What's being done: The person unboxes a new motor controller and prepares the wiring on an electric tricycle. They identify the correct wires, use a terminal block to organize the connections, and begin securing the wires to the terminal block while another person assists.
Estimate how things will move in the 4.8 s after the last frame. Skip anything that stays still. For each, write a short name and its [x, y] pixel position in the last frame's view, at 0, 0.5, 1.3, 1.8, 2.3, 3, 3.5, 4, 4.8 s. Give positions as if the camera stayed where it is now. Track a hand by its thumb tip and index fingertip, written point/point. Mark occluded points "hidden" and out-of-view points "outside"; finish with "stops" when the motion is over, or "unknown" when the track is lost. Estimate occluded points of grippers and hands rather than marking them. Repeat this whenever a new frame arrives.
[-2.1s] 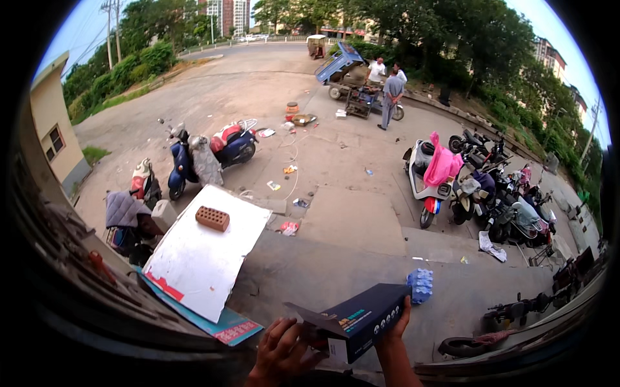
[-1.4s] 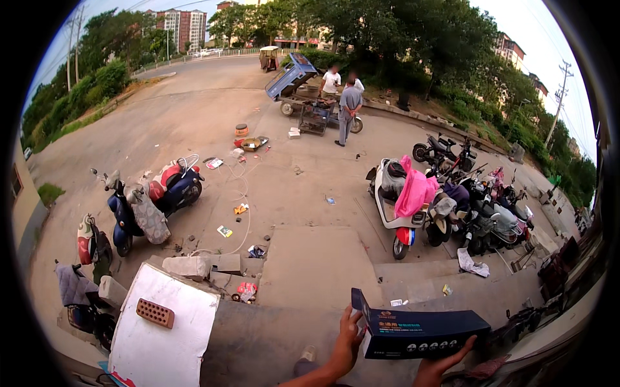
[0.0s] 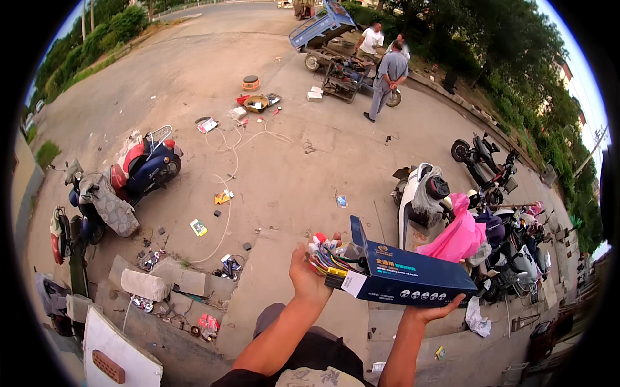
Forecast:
dark blue cardboard box: [412, 277] [399, 214] [390, 162] [365, 146] [350, 122] [356, 114] [345, 86] [330, 73] [341, 73]
silver motor controller with colored wires: [347, 259] [329, 199] [349, 140] [339, 117] [323, 96] [318, 83] [289, 85] [283, 71] [291, 58]
yellow and black terminal block: [334, 280] [332, 200] [329, 143] [321, 112] [307, 92] [308, 76] hidden hidden hidden
left hand: [300, 243]/[319, 236] [340, 196]/[342, 193] [326, 133]/[322, 129] [320, 104]/[318, 99] [305, 85]/[303, 85] [305, 73]/[305, 73] [277, 74]/[277, 75] [273, 63]/[274, 63] [284, 52]/[283, 52]
right hand: [464, 293]/[454, 271] [447, 229]/[441, 213] [416, 165]/[411, 157] [386, 148]/[380, 143] [366, 117]/[360, 115] [367, 116]/[362, 113] [354, 83]/[348, 81] [337, 66]/[332, 66] [350, 70]/[349, 72]

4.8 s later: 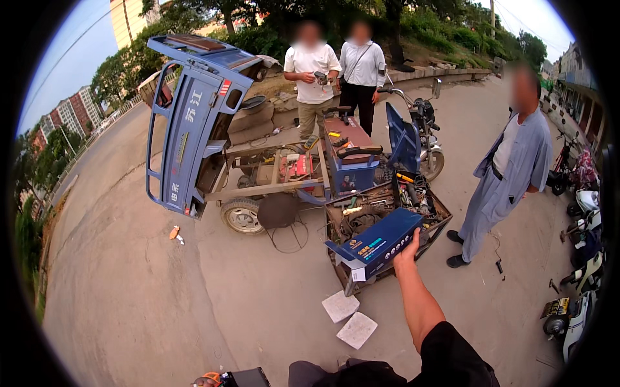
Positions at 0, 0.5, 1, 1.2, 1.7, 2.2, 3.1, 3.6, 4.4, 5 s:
dark blue cardboard box: [382, 243] [387, 218] stops
silver motor controller with colored wires: [247, 379] [253, 282] [265, 204] [290, 209] [299, 170] [315, 138] [312, 116] [310, 117] [305, 96] [306, 84]
yellow and black terminal block: hidden hidden [251, 196] [259, 183] [277, 155] [291, 134] [304, 109] [304, 111] [305, 115] [321, 130]
left hand: outside [203, 279]/[197, 273] [256, 186]/[254, 175] [276, 192]/[278, 177] [291, 182]/[297, 169] [302, 146]/[304, 137] [315, 114]/[319, 105] [316, 114]/[317, 106] [302, 92]/[297, 88] [315, 134]/[316, 127]
right hand: [418, 227]/[403, 223] [410, 240]/[421, 245] [281, 212]/[274, 219] [293, 186]/[285, 194] [297, 159]/[287, 163] [322, 130]/[310, 130] [329, 107]/[312, 115] [327, 109]/[313, 112] [316, 104]/[306, 107] [326, 127]/[322, 131]

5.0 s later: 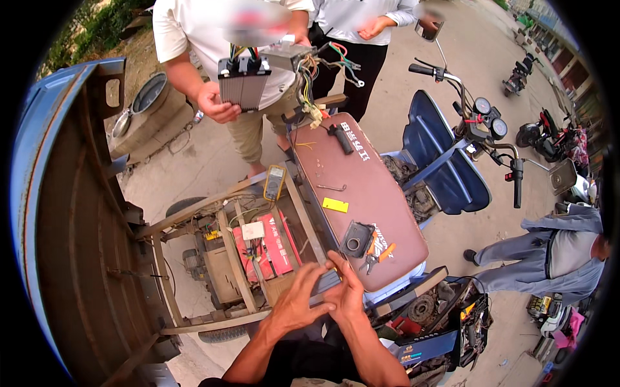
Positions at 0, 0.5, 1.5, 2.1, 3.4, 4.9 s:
yellow and black terminal block: [335, 270] [345, 254] [346, 224] stops
left hand: [333, 307]/[323, 268] [342, 260]/[339, 248] [289, 381]/[288, 382] [256, 297]/[253, 281] [263, 291]/[261, 277] [265, 292]/[264, 278]
right hand: [348, 264]/[332, 255] [354, 327]/[353, 317] outside [328, 365]/[325, 365] [408, 363]/[420, 361] unknown

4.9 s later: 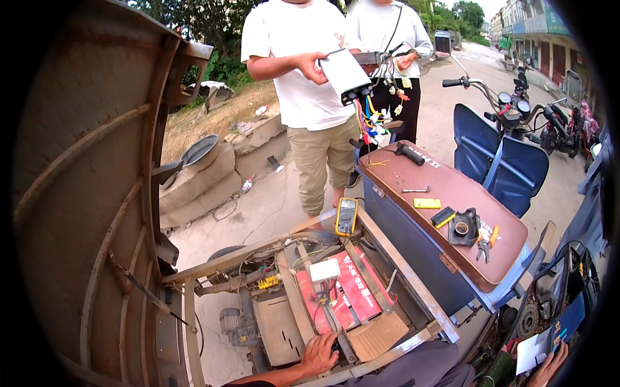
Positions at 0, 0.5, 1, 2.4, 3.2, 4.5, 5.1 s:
silver motor controller with colored wires: [345, 74] [345, 74] [345, 74] [382, 347] [365, 344] [386, 328] [391, 345]
left hand: [338, 352]/[336, 334] [328, 338]/[324, 322] [276, 185]/[306, 193] [355, 323]/[383, 317] [356, 336]/[369, 322] [345, 330]/[368, 334] [371, 324]/[381, 326]

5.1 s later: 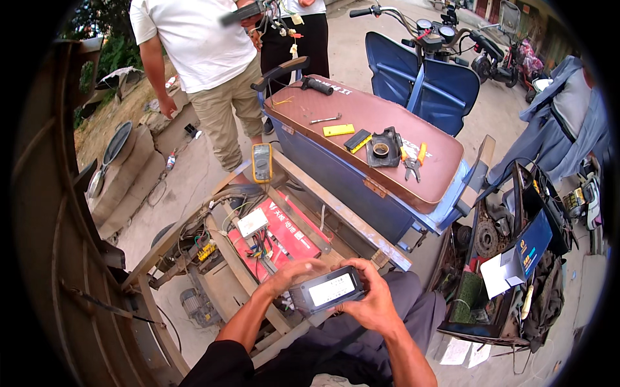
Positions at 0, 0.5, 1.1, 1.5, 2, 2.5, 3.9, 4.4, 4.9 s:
silver motor controller with colored wires: [327, 290] [338, 270] [345, 271] [348, 270] [351, 270] [350, 269] [349, 265] [345, 268] [335, 261]
left hand: [310, 269]/[324, 268] [320, 284]/[319, 247] [324, 276]/[330, 249] [329, 278]/[331, 248] [329, 292]/[328, 265] [344, 299]/[347, 271] [349, 299]/[349, 276] [339, 309]/[345, 291] [304, 310]/[299, 315]
right hand: [330, 309]/[342, 266] [337, 283]/[356, 257] [340, 284]/[363, 257] [344, 282]/[368, 256] [344, 282]/[371, 258] [348, 280]/[372, 258] [354, 275]/[372, 257] [345, 289]/[366, 274] [339, 291]/[347, 291]

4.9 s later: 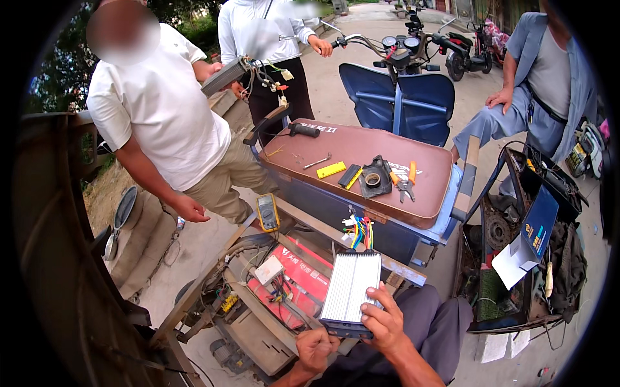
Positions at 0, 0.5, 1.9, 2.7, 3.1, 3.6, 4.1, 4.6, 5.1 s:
silver motor controller with colored wires: [351, 292] [361, 296] [363, 299] [363, 315] [351, 315] [339, 317] [282, 298] [269, 309] [254, 321]
left hand: [330, 342]/[326, 347] [335, 336]/[336, 351] [325, 319]/[341, 312] [338, 329]/[352, 327] [328, 333]/[342, 324] [315, 330]/[326, 324] [265, 337]/[278, 304] [246, 343]/[257, 307] [234, 352]/[246, 316]
right hand: [360, 319]/[366, 318] [369, 325]/[376, 317] [371, 331]/[375, 321] [368, 348]/[369, 338] [403, 343]/[410, 327] [415, 344]/[420, 335] [405, 379]/[406, 376] [427, 352]/[435, 338] [404, 304]/[401, 313]

